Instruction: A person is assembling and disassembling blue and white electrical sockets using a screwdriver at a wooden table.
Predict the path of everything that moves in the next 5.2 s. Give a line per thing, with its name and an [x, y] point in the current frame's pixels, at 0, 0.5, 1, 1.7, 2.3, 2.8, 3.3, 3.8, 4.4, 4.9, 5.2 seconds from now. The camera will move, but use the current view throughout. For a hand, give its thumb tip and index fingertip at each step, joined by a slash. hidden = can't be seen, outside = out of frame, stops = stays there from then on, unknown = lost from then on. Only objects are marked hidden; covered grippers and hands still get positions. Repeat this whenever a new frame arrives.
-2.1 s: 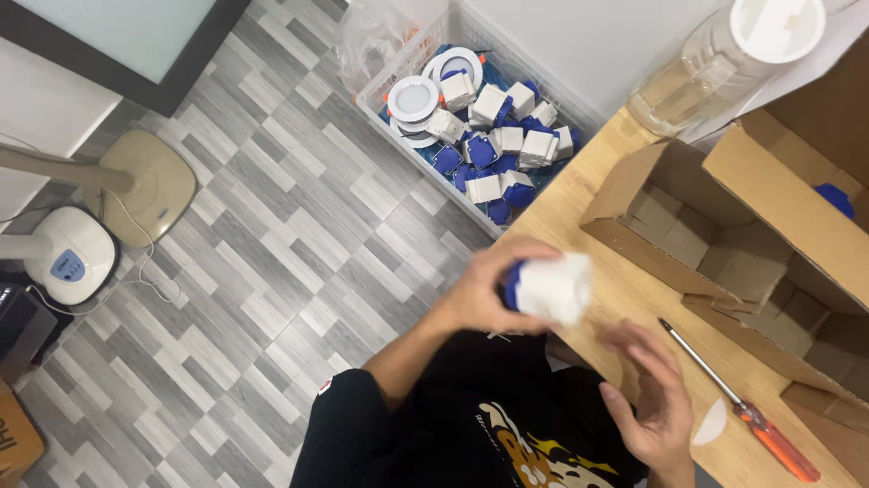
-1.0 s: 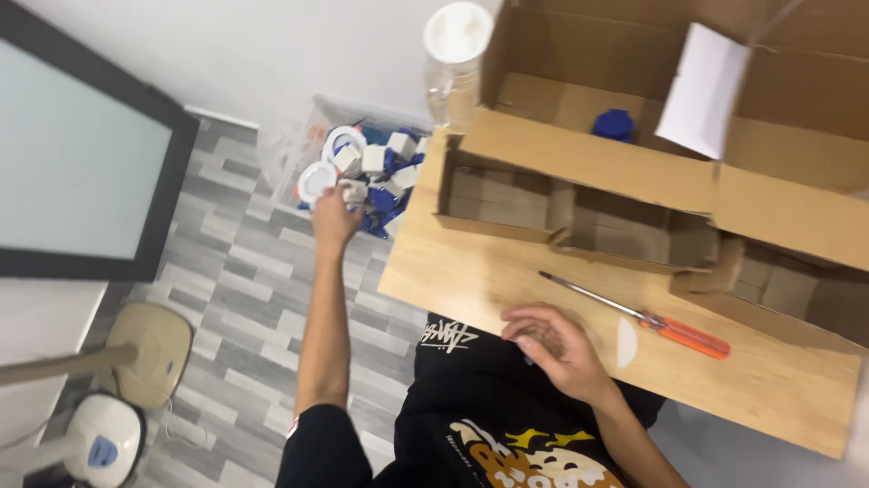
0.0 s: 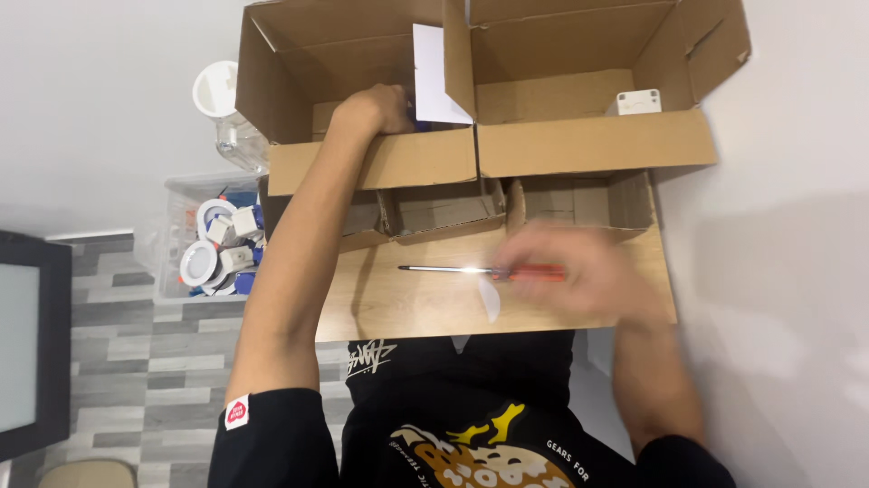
blue socket cover: [420, 122] [379, 77] [368, 254] [365, 323] [393, 333] [424, 319] [438, 316] [440, 315] [436, 310] stops
white socket housing: [637, 103] [628, 105] [612, 124] [576, 164] [444, 320] [452, 318] [449, 311] [449, 309] [437, 307] stops
left hand: [412, 133]/[408, 114] [385, 116]/[380, 58] [399, 290]/[360, 212] [375, 350]/[361, 295] [421, 364]/[380, 300] [446, 339]/[424, 296] [454, 333]/[437, 289] [446, 331]/[437, 291] [449, 326]/[441, 294] [411, 257]/[421, 252] [415, 275]/[425, 271]
right hand: [512, 278]/[497, 265] [588, 112]/[652, 79] [634, 104]/[646, 99] [562, 195]/[607, 135] [425, 346]/[463, 317] [424, 339]/[465, 325] [432, 333]/[475, 330] [435, 337]/[475, 329] [446, 348]/[467, 317] [468, 237]/[466, 217] [453, 233]/[453, 223]

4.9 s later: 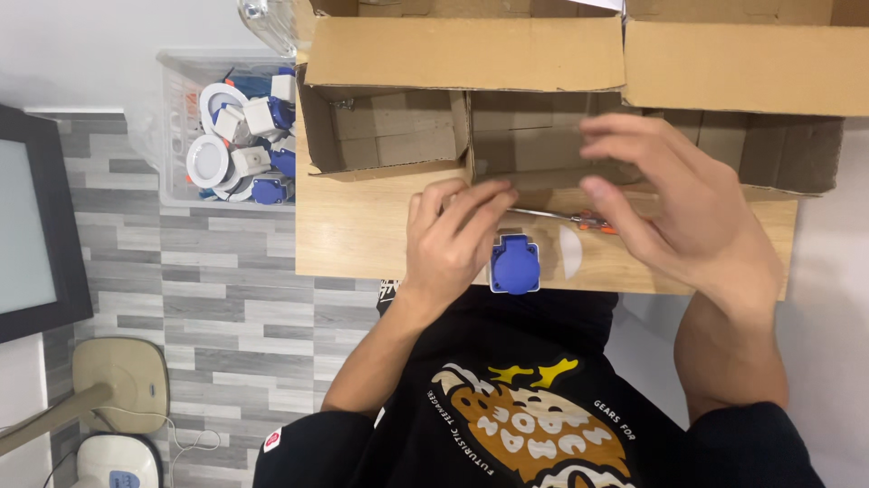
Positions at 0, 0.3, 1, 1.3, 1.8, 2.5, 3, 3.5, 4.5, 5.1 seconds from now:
blue socket cover: [515, 266] [515, 266] [515, 266] [515, 266] [516, 267] [505, 272] [516, 285] [540, 311] [522, 270] [521, 261]
white socket housing: [513, 263] [513, 263] [513, 263] [513, 263] [518, 254] [512, 251] [525, 257] [535, 276] [519, 253] [511, 252]
orange-handled screwdriver: [581, 220] [581, 220] [581, 220] [581, 220] [581, 220] [581, 220] [581, 220] [581, 220] [586, 223] [564, 164]
small white round plug: [486, 163] [490, 165] [500, 168] [551, 187] [575, 249] [544, 256] [550, 269] hidden hidden hidden
left hand: [495, 198]/[511, 194] [500, 223]/[512, 219] [495, 216]/[510, 219] [494, 212]/[505, 202] [550, 289]/[508, 245] [506, 285]/[509, 248] [513, 292]/[520, 266] [522, 303]/[549, 311] [517, 286]/[521, 257] [519, 282]/[520, 246]
right hand: [589, 186]/[589, 156] [550, 172]/[548, 155] [500, 176]/[497, 157] [549, 201]/[542, 181] [577, 266]/[581, 242] [546, 265]/[544, 251] [547, 275]/[547, 262] [573, 266]/[556, 274] [614, 241]/[624, 224] [632, 191]/[662, 159]

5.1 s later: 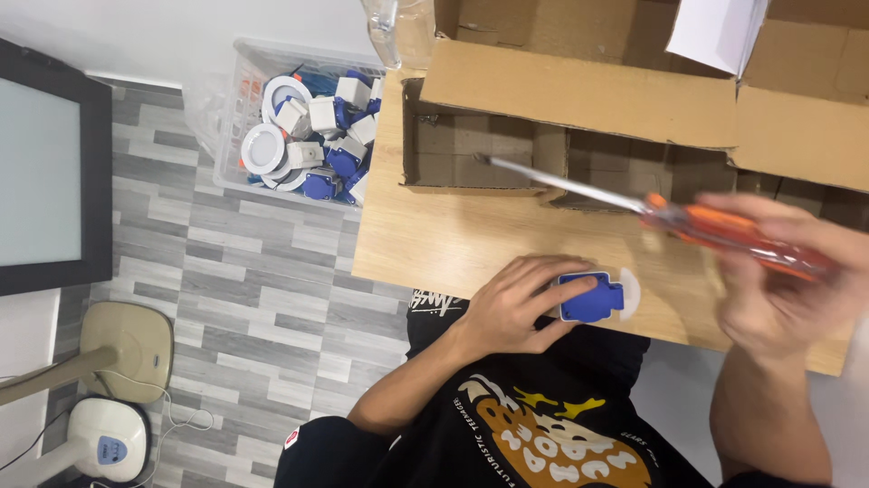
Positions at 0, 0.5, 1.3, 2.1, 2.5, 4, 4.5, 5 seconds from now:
blue socket cover: [589, 297] [586, 296] [590, 304] [590, 304] [590, 304] [591, 313] stops
white socket housing: [577, 286] [571, 291] [562, 297] [562, 297] [562, 297] [568, 322] stops
orange-handled screwdriver: [654, 211] [516, 151] [639, 193] [732, 270] [722, 283] [744, 354] [737, 356] [731, 369]
small metal screw: hidden [421, 124] [473, 147] [527, 232] [532, 246] [614, 319] stops
left hand: [579, 317]/[590, 282] [579, 315]/[588, 277] [568, 328]/[563, 264] [535, 249]/[524, 224] [532, 254]/[533, 245] [586, 335]/[614, 290] stops
right hand: [726, 248]/[765, 223] [558, 169]/[577, 147] [716, 214]/[768, 196] [851, 300]/outside [832, 309]/[858, 280] [808, 385]/[781, 323] [715, 365]/[810, 387] [778, 422]/[759, 357]

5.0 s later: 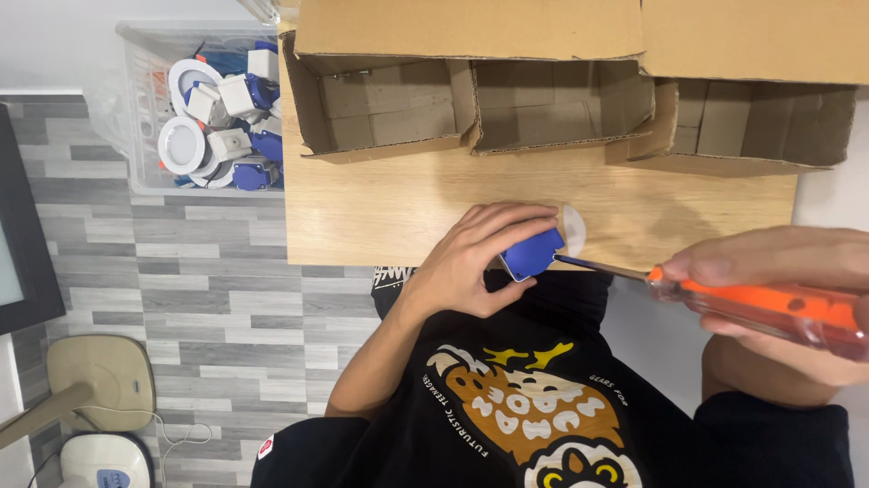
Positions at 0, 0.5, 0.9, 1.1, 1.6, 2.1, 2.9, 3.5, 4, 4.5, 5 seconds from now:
orange-handled screwdriver: [660, 282] [660, 279] [656, 288] [652, 280] [646, 284] [645, 282] [646, 285] [653, 293] [649, 290] [652, 297] [643, 291]
right hand: [720, 327]/[694, 265] [652, 309]/[740, 305] [788, 322]/[680, 285] [682, 335]/[688, 276] [679, 344]/[704, 260] [763, 313]/[689, 291] [756, 336]/[671, 297] [776, 353]/[675, 290] [678, 352]/[726, 315] [773, 360]/[662, 309] [673, 346]/[720, 307]

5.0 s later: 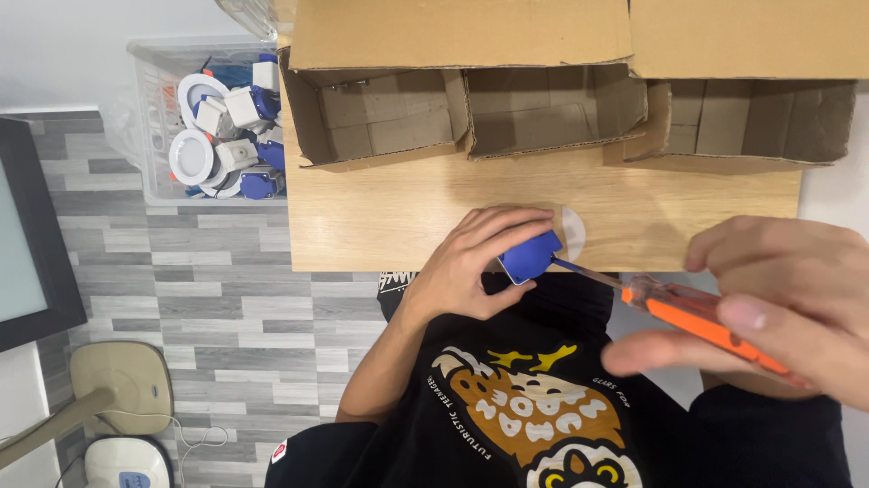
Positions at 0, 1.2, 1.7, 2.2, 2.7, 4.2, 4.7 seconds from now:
white socket housing: [506, 267] [505, 267] [501, 270] [500, 264] [496, 267] [499, 251] [499, 251]
orange-handled screwdriver: [635, 291] [634, 276] [703, 285] [623, 139] [430, 102] [679, 211] [682, 226]
small metal screw: hidden hidden hidden hidden [299, 93] [474, 211] [484, 220]
left hand: [538, 282]/[551, 227] [539, 286]/[548, 229] [537, 283]/[544, 227] [546, 294]/[540, 216] [538, 286]/[539, 219] [482, 228]/[465, 201] [483, 228]/[477, 216]
right hand: [667, 347]/[712, 306] [697, 319]/[679, 255] [758, 287]/[803, 278] [724, 162]/[725, 127] [478, 117]/[494, 95] [782, 228]/[831, 196] [784, 242]/[818, 199]

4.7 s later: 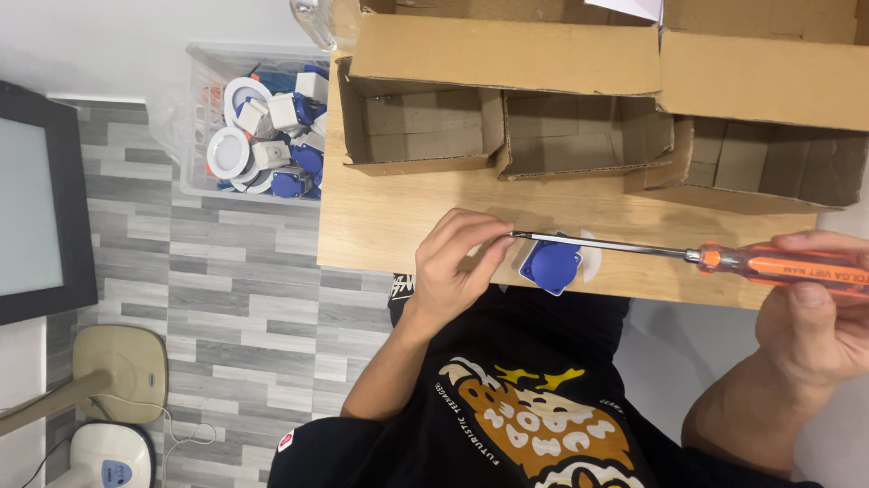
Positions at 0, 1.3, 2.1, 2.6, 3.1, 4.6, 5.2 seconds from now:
blue socket cover: [553, 264] [553, 277] [557, 278] [559, 279] [561, 279] stops
white socket housing: [528, 262] [533, 277] [536, 277] [536, 279] [538, 278] stops
orange-handled screwdriver: [706, 258] [738, 324] [697, 328] [698, 333] [692, 329] [687, 339] [693, 339]
small metal screw: [513, 233] [583, 297] [586, 292] [588, 292] stops
left hand: [514, 239]/[510, 227] [564, 321]/[561, 247] [561, 317]/[568, 248] [562, 319]/[568, 249] stops
right hand: [808, 280]/[844, 242] outside/[847, 295] [731, 370]/[783, 320] [745, 371]/[760, 297] [698, 361]/[725, 323] [817, 411]/[720, 342] [685, 398]/[785, 376]

